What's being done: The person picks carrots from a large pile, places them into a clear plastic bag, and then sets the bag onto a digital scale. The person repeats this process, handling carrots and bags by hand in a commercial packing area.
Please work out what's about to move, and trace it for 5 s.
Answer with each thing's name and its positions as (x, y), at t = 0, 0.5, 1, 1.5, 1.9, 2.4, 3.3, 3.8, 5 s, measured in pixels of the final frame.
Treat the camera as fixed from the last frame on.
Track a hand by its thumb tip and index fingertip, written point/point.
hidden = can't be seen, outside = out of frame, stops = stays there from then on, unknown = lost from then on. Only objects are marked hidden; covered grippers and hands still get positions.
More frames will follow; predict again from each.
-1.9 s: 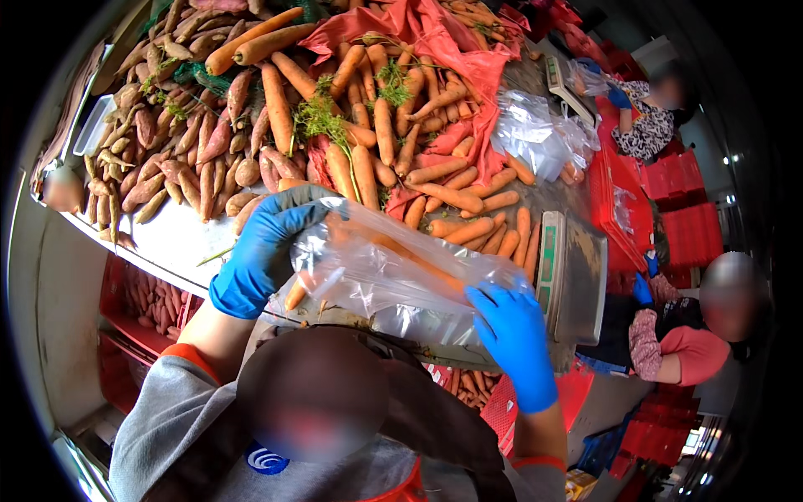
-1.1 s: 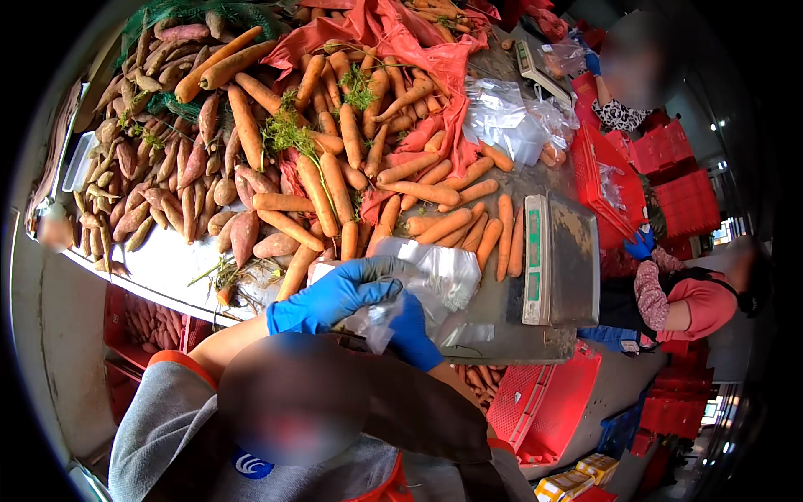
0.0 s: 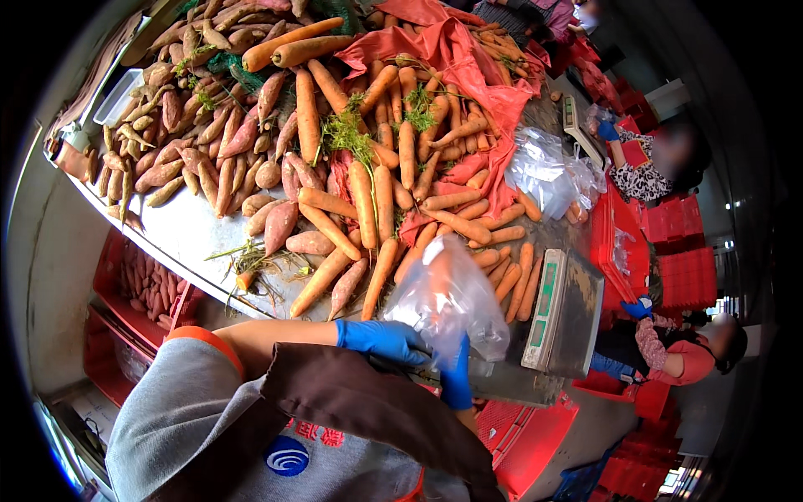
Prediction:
clear plastic bag: (445, 301) (455, 307) (465, 280) (484, 299) (424, 258) (442, 322) (456, 316) (432, 327) (375, 314)
slender carrot: (440, 279) (441, 280) (441, 283) (415, 307) (415, 321) (451, 297) (410, 297) (387, 327) (364, 328)
thick carrot with thin root: (384, 201) (384, 201) (384, 201) (384, 201) (384, 201) (384, 201) (384, 201) (384, 201) (374, 218)
left hand: (426, 361)/(424, 353) (444, 338)/(465, 267) (421, 250)/(411, 246) (409, 266)/(423, 211) (363, 218)/(368, 211) (419, 265)/(431, 268) (365, 232)/(379, 233) (324, 260)/(333, 266) (385, 198)/(378, 182)
right hand: (432, 343)/(440, 330) (416, 337)/(431, 319) (426, 311)/(430, 297) (397, 314)/(402, 305) (409, 340)/(419, 324) (425, 305)/(429, 292) (431, 344)/(447, 321) (459, 339)/(453, 329) (413, 312)/(413, 308)

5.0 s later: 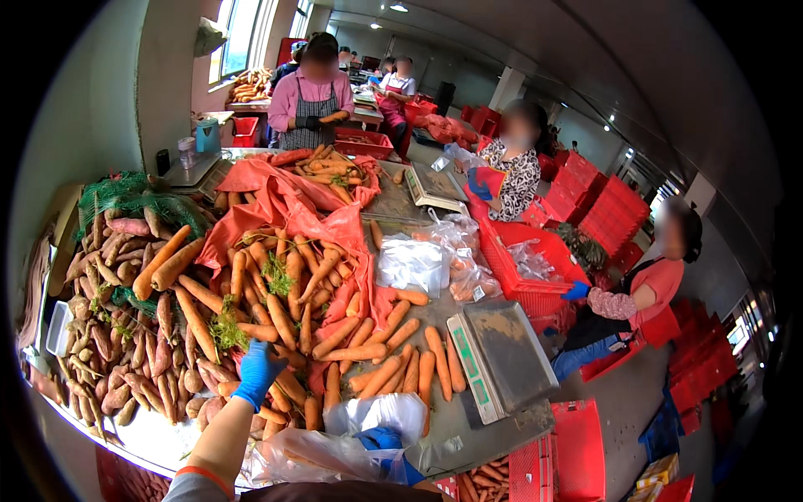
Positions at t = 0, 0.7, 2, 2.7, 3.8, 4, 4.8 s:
thick carrot with thin root: (287, 382) (278, 351) (337, 368) (353, 371) (369, 359) (372, 363) (374, 377)
left hand: (285, 362)/(273, 353) (274, 350)/(276, 338) (306, 327)/(311, 330) (317, 334)/(320, 345) (325, 350)/(351, 354) (328, 351)/(356, 354) (337, 384)/(353, 344)
right hand: (361, 438)/(359, 434) (394, 401)/(394, 390) (364, 365)/(359, 364) (391, 362)/(376, 361) (415, 354)/(400, 338) (412, 359)/(401, 339) (408, 384)/(417, 357)

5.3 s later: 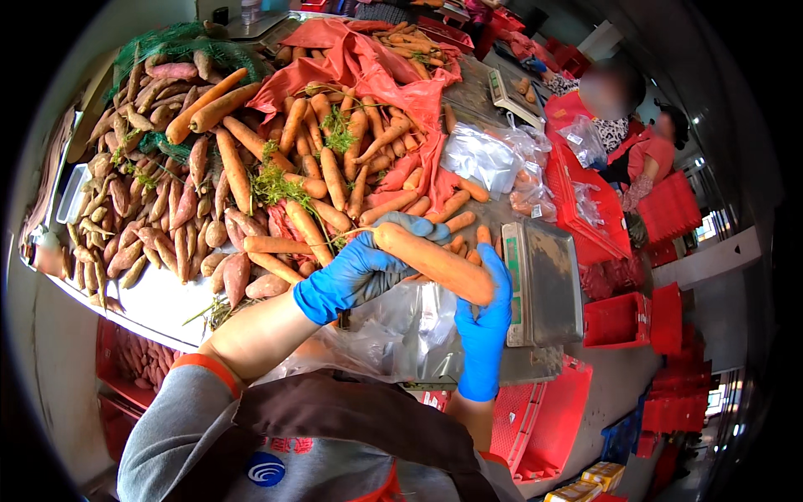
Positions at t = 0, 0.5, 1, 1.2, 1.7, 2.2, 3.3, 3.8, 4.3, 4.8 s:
thick carrot with thin root: (434, 262) (433, 268) (436, 274) (438, 277) (431, 286) (427, 282) (447, 289) (462, 289) (469, 285) (460, 298)
left hand: (404, 261)/(424, 223) (414, 271)/(433, 232) (410, 255)/(428, 223) (411, 250)/(429, 232) (393, 209)/(418, 235) (400, 240)/(417, 241) (448, 235)/(448, 246) (463, 216)/(467, 240) (458, 193)/(484, 229) (445, 216)/(470, 249)
right hand: (460, 287)/(486, 253) (445, 303)/(467, 266) (446, 312)/(474, 273) (449, 315)/(480, 276) (444, 323)/(472, 284) (440, 322)/(463, 284) (441, 323)/(466, 293) (455, 329)/(484, 296) (457, 328)/(499, 294) (453, 334)/(483, 303)

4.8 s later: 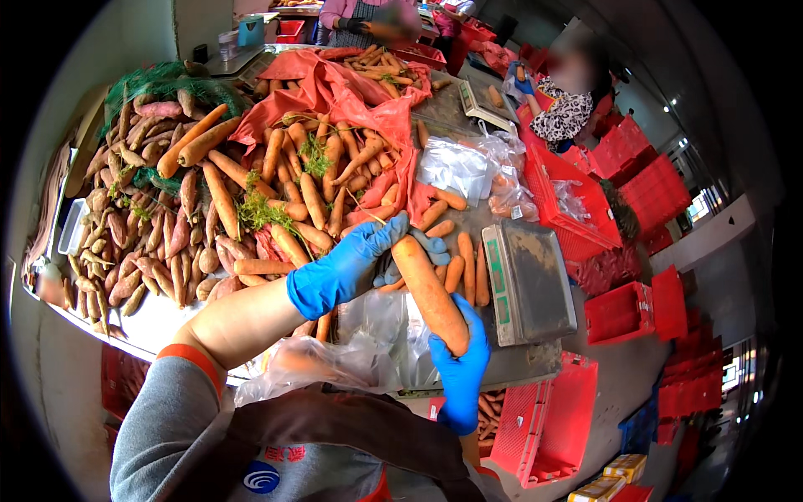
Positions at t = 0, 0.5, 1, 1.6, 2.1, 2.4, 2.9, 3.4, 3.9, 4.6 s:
clear plastic bag: (314, 366) (314, 366) (314, 366) (314, 366) (314, 366) (314, 366) (314, 366) (314, 366) (314, 366) (336, 371)
thick carrot with thin root: (430, 294) (425, 314) (451, 390) hidden hidden hidden hidden hidden hidden hidden
long tapered carrot: (467, 265) (467, 265) (467, 265) (467, 265) (467, 265) (472, 275) (488, 261) (459, 257) (432, 283) (445, 290)
left hand: (402, 216)/(433, 246) (405, 241)/(438, 274) (364, 259)/(378, 264) (306, 284)/(315, 268) (302, 302)/(306, 275) (303, 301)/(310, 277) (364, 244)/(376, 236) (441, 279)/(454, 245) (431, 276)/(447, 239) (307, 394)/(335, 347)
right hand: (431, 332)/(457, 299) (418, 346)/(441, 317) (441, 414)/(442, 400) (475, 379)/(468, 373) (456, 289)/(467, 284) (455, 296)/(454, 299) (446, 308)/(451, 295) (442, 330)/(465, 303) (434, 344)/(407, 333) (439, 324)/(405, 320)

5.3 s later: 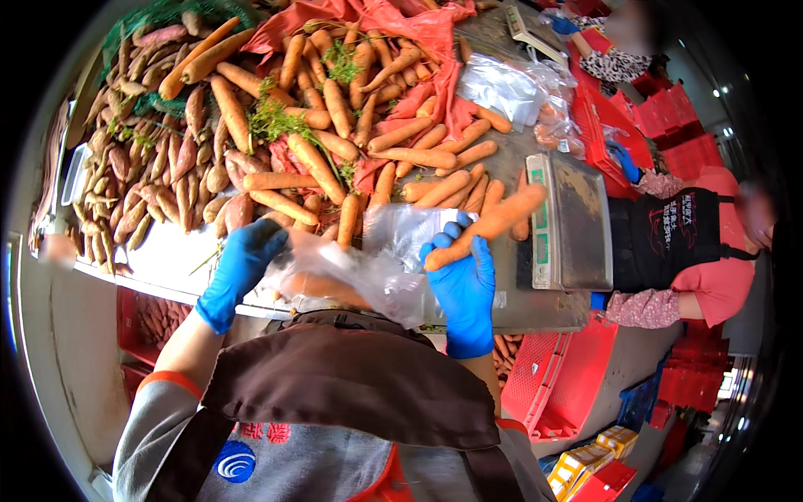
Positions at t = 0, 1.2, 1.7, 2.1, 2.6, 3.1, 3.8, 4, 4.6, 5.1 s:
clear plastic bag: (345, 276) (360, 275) (354, 284) (361, 282) (432, 148) (534, 112) stops
slender carrot: (326, 289) (364, 297) (369, 298) (365, 299) (446, 199) hidden hidden hidden hidden hidden
long tapered carrot: (487, 226) (354, 278) (345, 280) (341, 277) (449, 174) hidden hidden hidden hidden hidden
stack of clear plastic bags: (408, 241) (408, 241) (408, 241) (408, 241) (408, 241) (408, 241) (429, 262) (434, 259) (440, 256) (391, 256)
clear plastic bag with label: hidden hidden hidden hidden hidden hidden (410, 263) (400, 279) (346, 219) (344, 238)
left hand: (285, 237)/(286, 241) (312, 238)/(307, 233) (280, 282)/(282, 253) (267, 259)/(277, 242) (247, 207)/(270, 187) (289, 250)/(304, 245) (359, 254)/(371, 247) (400, 277)/(397, 266) (277, 204)/(305, 204) (263, 210)/(273, 209)
right hand: (485, 243)/(465, 217) (388, 305)/(389, 274) (430, 283)/(435, 261) (453, 277)/(442, 269) (588, 68)/(548, 40) (468, 175)/(486, 149) (433, 266)/(432, 261) (421, 266)/(419, 256) (426, 261)/(416, 254) (406, 231)/(407, 232)

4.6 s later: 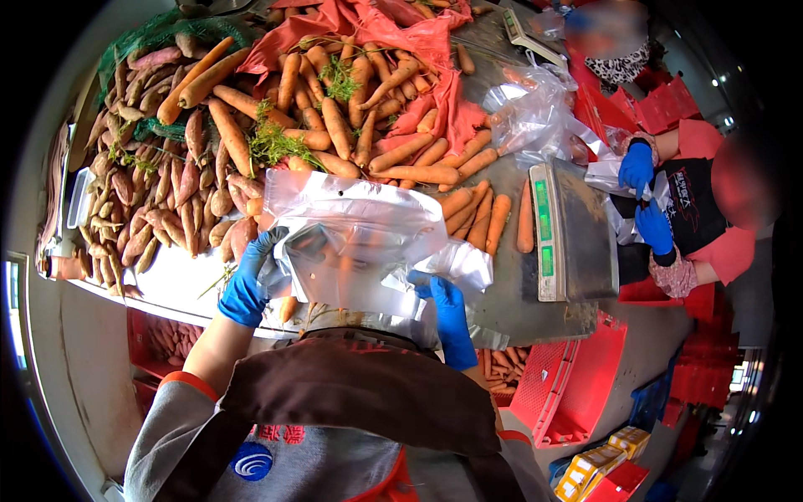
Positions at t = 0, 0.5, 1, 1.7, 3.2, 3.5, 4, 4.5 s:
stack of clear plastic bags: (445, 274) (392, 278) (425, 282) (441, 280) stops
clear plastic bag with label: (351, 241) (350, 262) (402, 272) (411, 290) (306, 252) (356, 306) (261, 220) (367, 245)
left hand: (282, 229)/(310, 228) (268, 236)/(278, 233) (353, 272)/(353, 276) (328, 291)/(320, 278) (242, 236)/(248, 180) (342, 306)/(349, 292) (231, 228)/(240, 203) (341, 259)/(342, 203)
right hand: (432, 279)/(422, 272) (411, 253)/(411, 253) (474, 271)/(466, 265) (505, 263)/(500, 262) (374, 286)/(366, 283) (390, 289)/(387, 287) (392, 267)/(384, 237) (402, 251)/(401, 234)

